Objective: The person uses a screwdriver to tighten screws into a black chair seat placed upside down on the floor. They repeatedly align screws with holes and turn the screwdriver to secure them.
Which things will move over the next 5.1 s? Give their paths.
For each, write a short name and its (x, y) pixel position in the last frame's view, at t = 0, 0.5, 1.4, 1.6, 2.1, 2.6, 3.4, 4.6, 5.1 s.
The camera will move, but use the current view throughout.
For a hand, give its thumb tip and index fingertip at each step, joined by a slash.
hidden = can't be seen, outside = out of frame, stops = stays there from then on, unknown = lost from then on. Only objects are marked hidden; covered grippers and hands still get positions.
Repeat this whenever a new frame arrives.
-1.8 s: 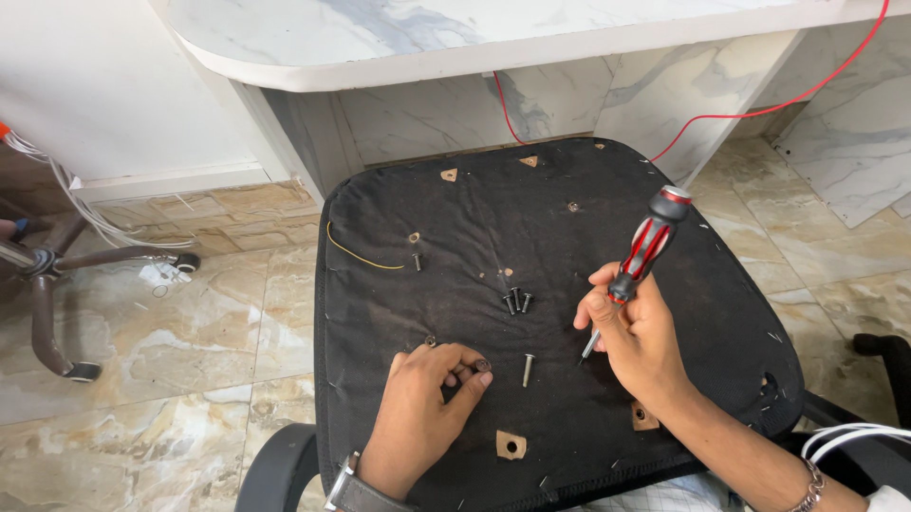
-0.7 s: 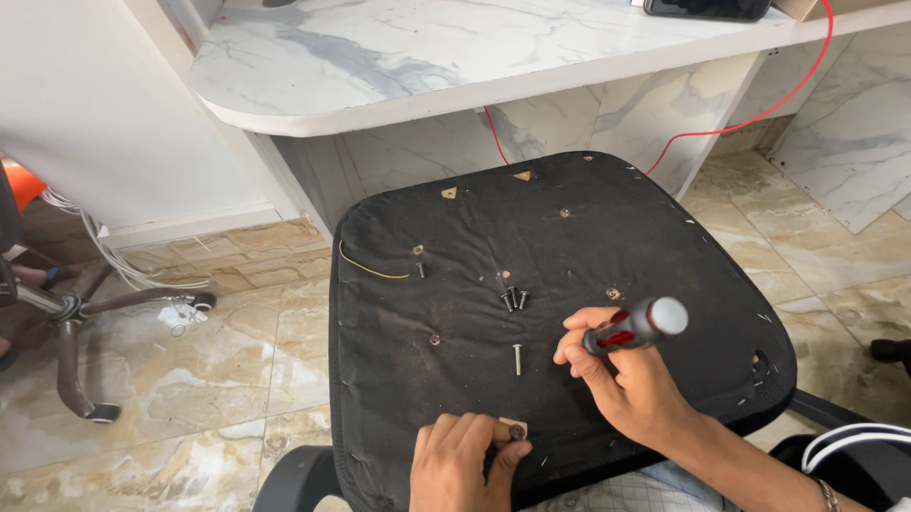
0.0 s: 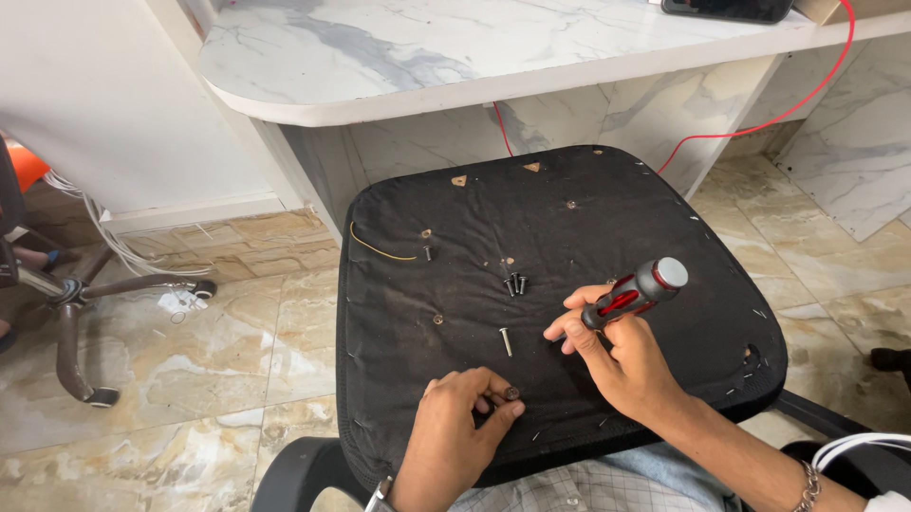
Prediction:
red and black screwdriver: (623, 300) (581, 314) (609, 290) (601, 304) (622, 292) (600, 282) (591, 271) (601, 277) (592, 284)
short black screw: (511, 394) (511, 378) (509, 368) (508, 364) (514, 376) (513, 369) (514, 371) (518, 366) (517, 374)
left hand: (522, 406)/(509, 401) (522, 388)/(507, 387) (515, 384)/(511, 368) (514, 381)/(512, 356) (522, 389)/(519, 380) (522, 384)/(514, 369) (525, 385)/(511, 369) (527, 387)/(519, 369) (529, 395)/(519, 377)
right hand: (571, 323)/(566, 310) (528, 346)/(530, 339) (557, 320)/(549, 309) (546, 336)/(536, 326) (568, 323)/(556, 309) (550, 318)/(542, 301) (543, 321)/(534, 283) (562, 319)/(560, 292) (550, 333)/(554, 300)

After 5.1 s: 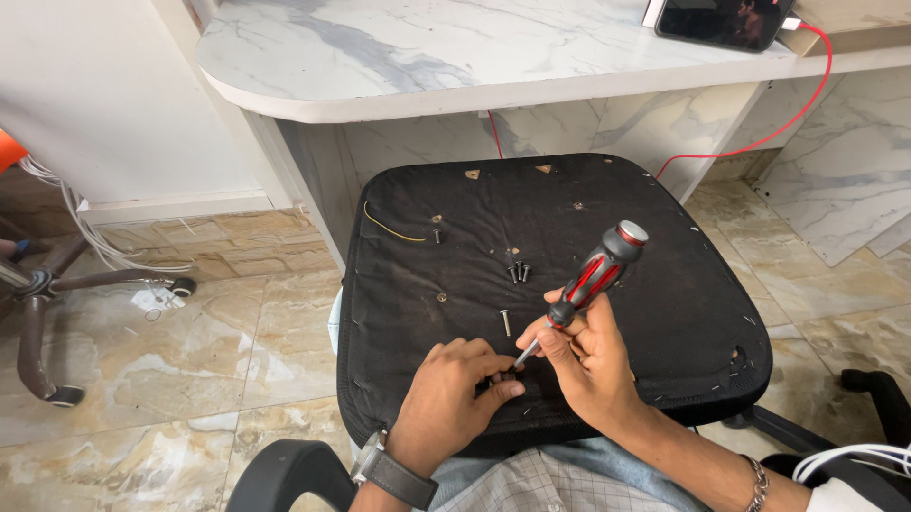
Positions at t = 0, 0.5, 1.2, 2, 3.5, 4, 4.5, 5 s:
red and black screwdriver: (588, 284) (563, 286) (580, 279) (563, 284) (519, 272) (550, 272) (544, 268) (540, 276)
left hand: (522, 392)/(513, 374) (521, 395)/(515, 380) (519, 391)/(505, 375) (512, 382)/(494, 364) (521, 393)/(492, 382) (518, 387)/(499, 374) (514, 387)/(490, 376) (511, 384)/(488, 375)
right hand: (546, 330)/(550, 299) (530, 342)/(527, 303) (539, 332)/(542, 290) (523, 341)/(507, 345) (502, 347)/(515, 350) (514, 342)/(513, 340) (520, 332)/(508, 337) (513, 341)/(500, 348)

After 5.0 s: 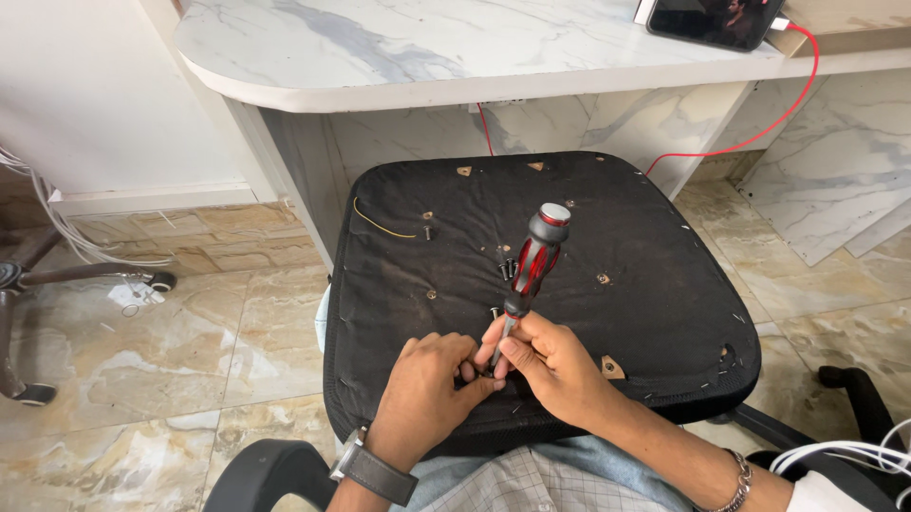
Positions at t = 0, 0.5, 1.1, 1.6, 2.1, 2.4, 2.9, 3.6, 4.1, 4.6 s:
red and black screwdriver: (530, 274) (525, 272) (520, 274) (523, 270) (539, 274) (537, 279) (537, 279) (561, 301) (543, 314) (555, 313)
right hand: (501, 341)/(487, 347) (500, 342)/(484, 338) (495, 345)/(482, 343) (494, 346)/(483, 342) (496, 344)/(486, 348) (498, 344)/(488, 354) (500, 343)/(486, 351) (508, 337)/(495, 355) (500, 353)/(494, 370) (503, 348)/(491, 365)

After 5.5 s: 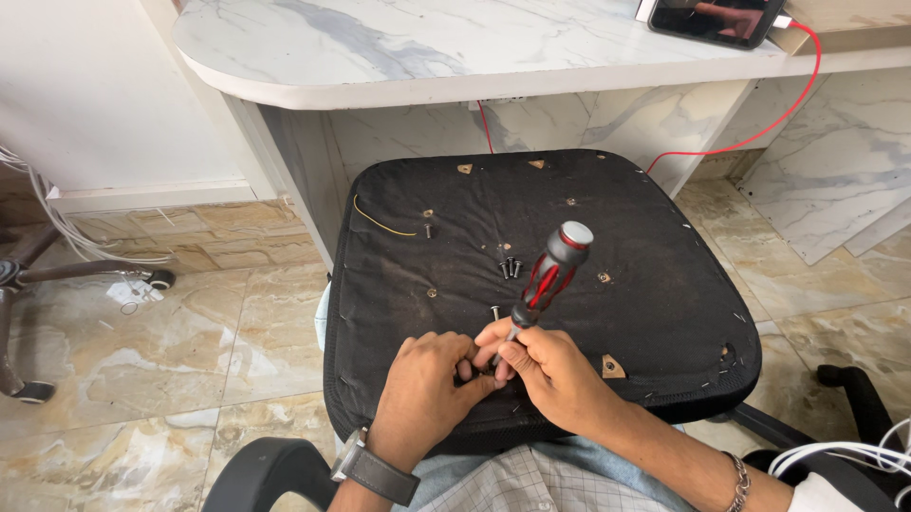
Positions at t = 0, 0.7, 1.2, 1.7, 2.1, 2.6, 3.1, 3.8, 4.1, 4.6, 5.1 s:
red and black screwdriver: (542, 287) (518, 270) (518, 278) (517, 278) (537, 273) (537, 282) (535, 272) (523, 275) (514, 287) (529, 280) (524, 271)
right hand: (498, 343)/(479, 347) (498, 340)/(485, 345) (493, 347)/(499, 354) (498, 342)/(491, 346) (506, 333)/(494, 337) (499, 342)/(493, 343) (496, 341)/(493, 339) (502, 339)/(489, 339) (496, 346)/(494, 347) (497, 346)/(495, 342) (501, 338)/(490, 339)

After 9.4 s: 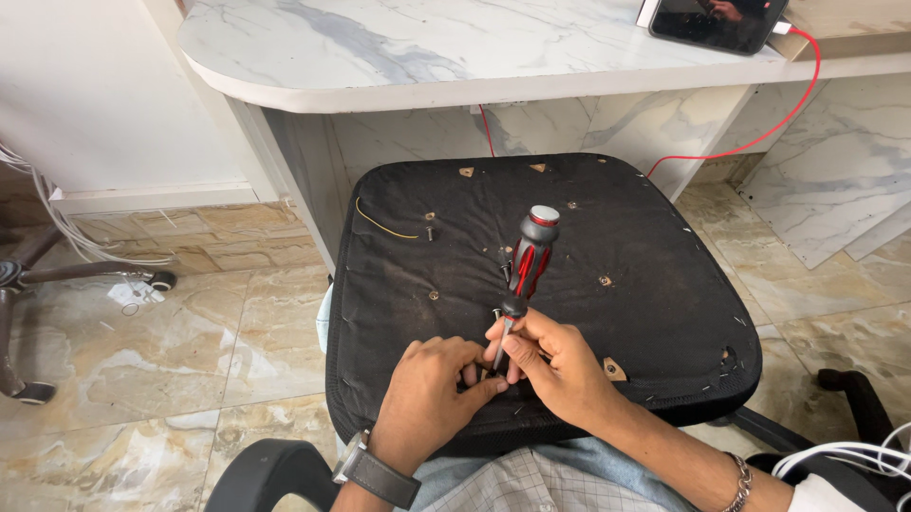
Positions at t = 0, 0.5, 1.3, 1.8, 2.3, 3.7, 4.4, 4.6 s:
red and black screwdriver: (525, 273) (534, 283) (536, 296) (526, 293) (519, 286) (526, 286) (524, 286) (540, 295)
right hand: (504, 338)/(491, 341) (500, 344)/(493, 343) (493, 353)/(494, 356) (494, 353)/(496, 349) (496, 346)/(499, 347) (510, 341)/(499, 340) stops

